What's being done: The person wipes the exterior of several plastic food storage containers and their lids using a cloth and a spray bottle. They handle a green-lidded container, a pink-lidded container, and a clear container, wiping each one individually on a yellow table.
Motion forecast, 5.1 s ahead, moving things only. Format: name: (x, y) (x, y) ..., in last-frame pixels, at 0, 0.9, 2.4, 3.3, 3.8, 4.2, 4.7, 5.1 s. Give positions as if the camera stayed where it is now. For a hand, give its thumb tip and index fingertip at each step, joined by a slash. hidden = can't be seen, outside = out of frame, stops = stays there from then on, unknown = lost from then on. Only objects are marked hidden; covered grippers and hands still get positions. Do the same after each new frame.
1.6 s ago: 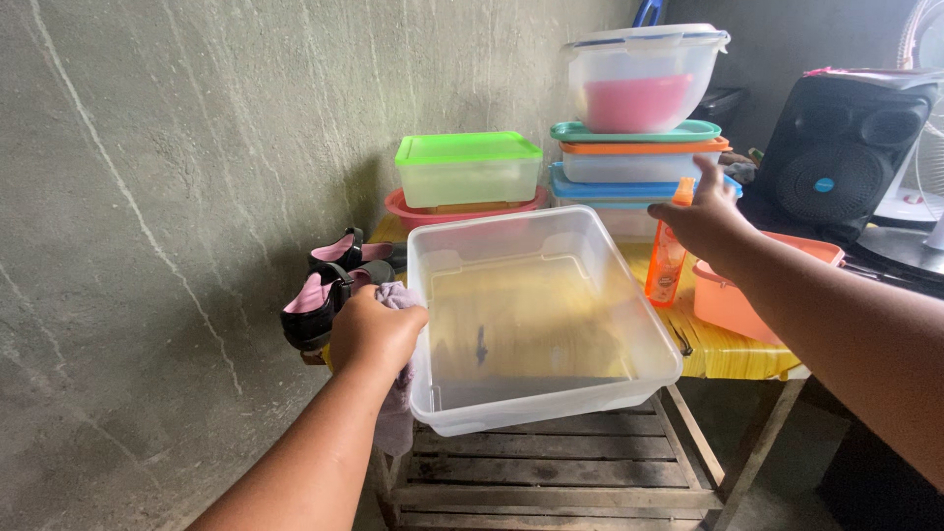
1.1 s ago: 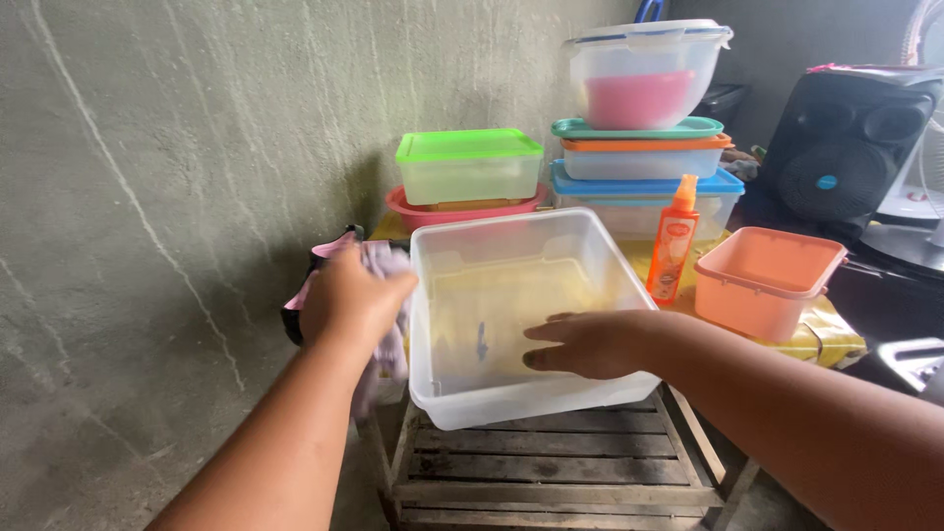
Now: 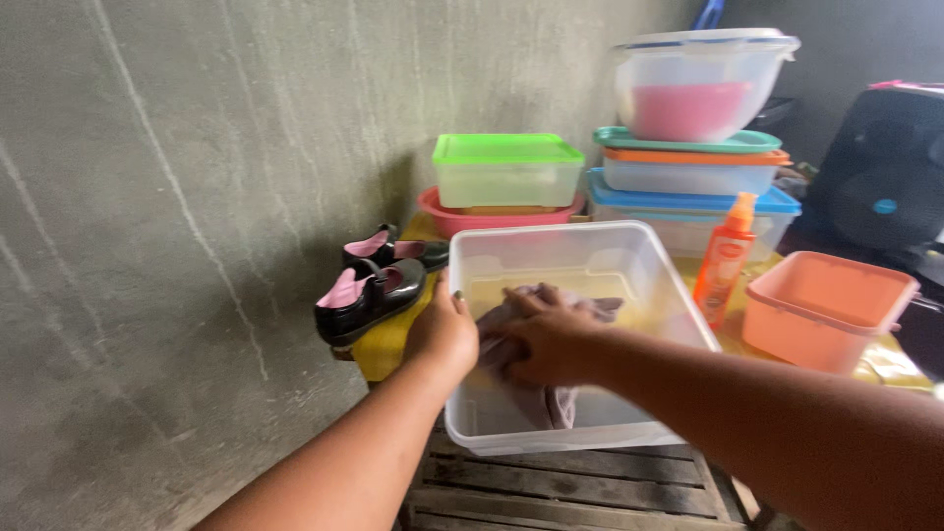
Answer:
large clear plastic container: (572, 333) (593, 338) (589, 333) (571, 349) (573, 347) (572, 332) stops
grey-purple cloth: (543, 354) (524, 345) (556, 361) (564, 351) (573, 344) (591, 340) (507, 346) (499, 265)
left hand: (460, 296)/(446, 269) (465, 297)/(456, 271) (470, 290)/(463, 268) (467, 290)/(468, 271) (465, 286)/(464, 266) (459, 284)/(459, 259) (457, 276)/(454, 267) (463, 263)/(464, 291)
right hand: (520, 379)/(490, 331) (491, 304)/(483, 288) (542, 377)/(520, 361) (553, 375)/(533, 312) (553, 361)/(531, 314) (596, 361)/(556, 337) (567, 407)/(513, 391) (510, 245)/(495, 248)

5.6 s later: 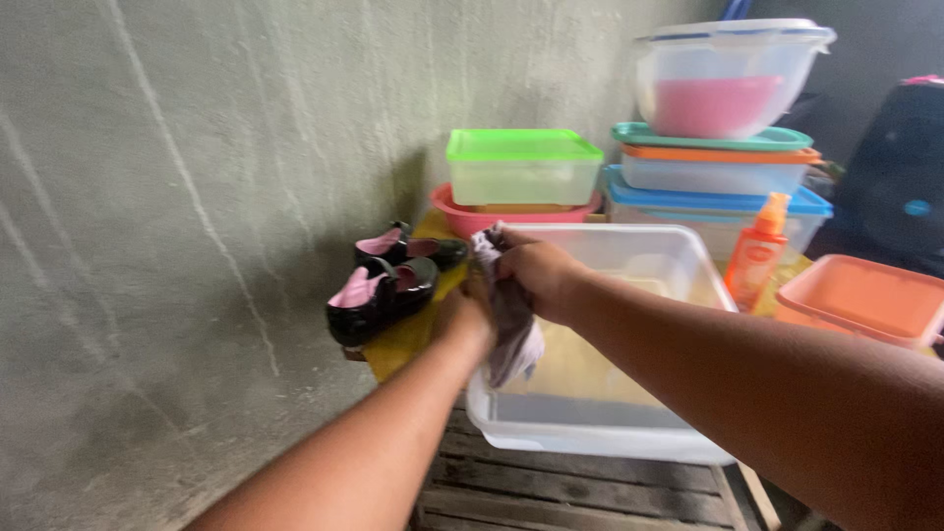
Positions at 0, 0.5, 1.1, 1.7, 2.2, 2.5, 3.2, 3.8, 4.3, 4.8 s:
large clear plastic container: (605, 339) (587, 329) (584, 237) (570, 271) (572, 257) (574, 262) (625, 255) (617, 262) (624, 258) (615, 265)
grey-purple cloth: (506, 310) (504, 369) (493, 318) (506, 350) (504, 330) (597, 311) (522, 394) (591, 378) (551, 420) (545, 447)
left hand: (472, 264)/(478, 292) (470, 280)/(447, 287) (482, 232)/(469, 198) (488, 299)/(469, 240) (499, 281)/(449, 213) (497, 272)/(464, 203) (628, 187)/(574, 111) (511, 244)/(497, 152) (518, 237)/(498, 154) (520, 227)/(502, 151)
right hand: (497, 281)/(473, 257) (485, 372)/(479, 380) (509, 381)/(494, 327) (500, 409)/(493, 387) (499, 400)/(492, 393) (585, 354)/(588, 340) (501, 397)/(513, 356) (593, 365)/(588, 355) (586, 413)/(573, 403) (541, 405)/(517, 372)

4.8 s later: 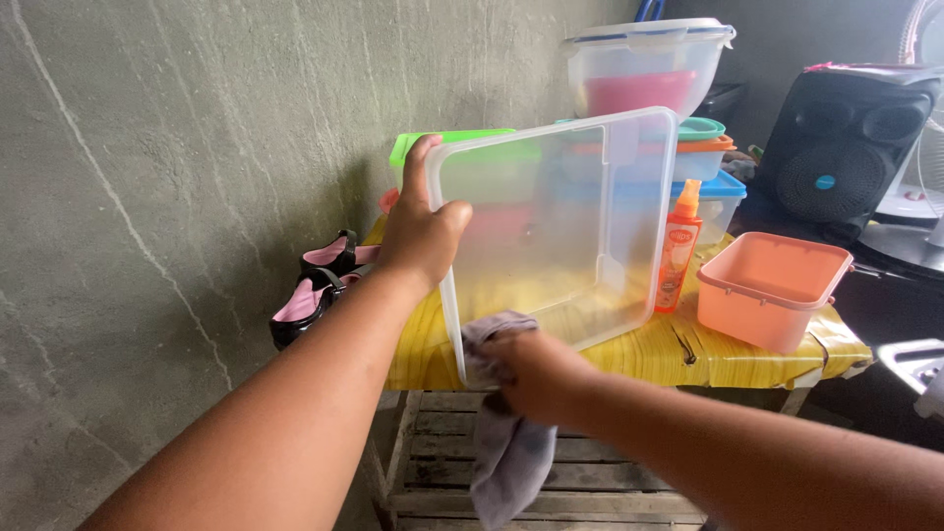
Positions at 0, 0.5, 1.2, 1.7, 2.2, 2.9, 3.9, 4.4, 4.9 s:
large clear plastic container: (553, 240) (560, 247) (521, 238) (479, 241) (492, 249) (541, 236) (545, 229) stops
grey-purple cloth: (509, 420) (533, 337) (502, 319) (541, 237) (524, 314) (502, 325) (473, 347) (535, 369) (453, 319)
left hand: (460, 212)/(437, 142) (466, 210)/(443, 139) (443, 280)/(418, 245) (472, 165)/(453, 154) (447, 158)/(472, 136) (516, 141)/(519, 127) (507, 135)/(508, 126) (508, 141)/(509, 132) (508, 143)/(510, 134)
right hand: (502, 382)/(478, 353) (520, 280)/(504, 280) (514, 337)/(499, 264) (569, 243)/(550, 197) (517, 339)/(535, 298) (515, 350)/(503, 321) (458, 352)/(448, 327) (512, 340)/(495, 351) (449, 304)/(442, 279)

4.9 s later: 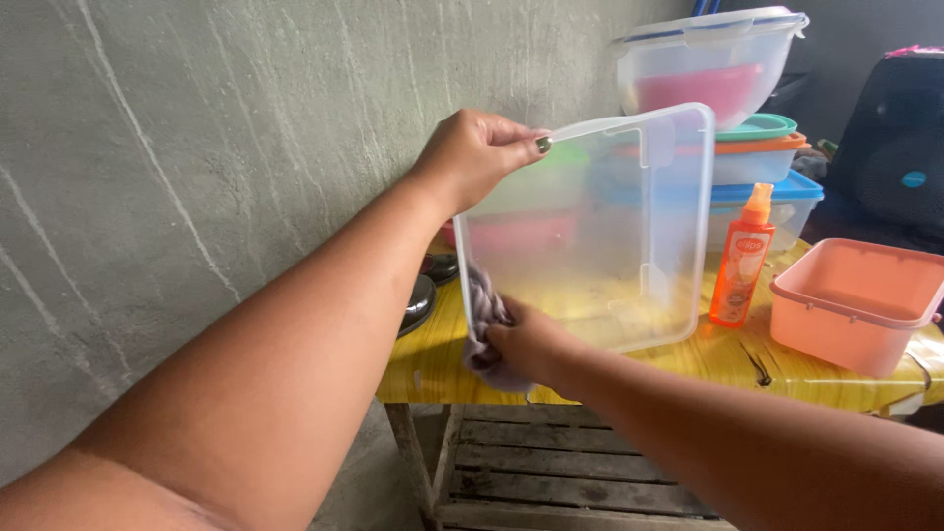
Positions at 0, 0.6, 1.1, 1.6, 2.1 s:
grey-purple cloth: (490, 333) (548, 333) (617, 303) (602, 238) (606, 295)
right hand: (486, 318)/(477, 292) (585, 369)/(550, 326) (643, 335)/(642, 297) (606, 265)/(616, 199) (603, 311)/(630, 292)

